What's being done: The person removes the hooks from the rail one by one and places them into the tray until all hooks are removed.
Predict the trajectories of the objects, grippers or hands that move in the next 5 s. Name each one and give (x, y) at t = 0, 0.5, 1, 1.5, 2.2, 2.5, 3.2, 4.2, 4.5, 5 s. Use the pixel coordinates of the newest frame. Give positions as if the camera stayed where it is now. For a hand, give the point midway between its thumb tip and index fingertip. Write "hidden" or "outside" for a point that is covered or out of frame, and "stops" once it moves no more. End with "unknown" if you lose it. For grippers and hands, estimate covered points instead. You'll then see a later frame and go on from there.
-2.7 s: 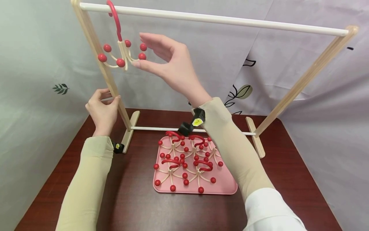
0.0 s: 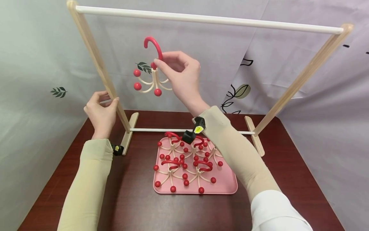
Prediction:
cream multi-prong hanger with red hook and ball tips: hidden (168, 86) (180, 98) (192, 108) (212, 122) (220, 127) (235, 136) (232, 169) (228, 172) (226, 173)

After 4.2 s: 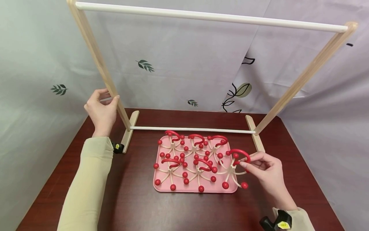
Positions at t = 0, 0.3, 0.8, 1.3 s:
cream multi-prong hanger with red hook and ball tips: (232, 169) (229, 171) (226, 172) (224, 172)
right hand: (243, 164) (239, 168) (236, 169) (234, 168)

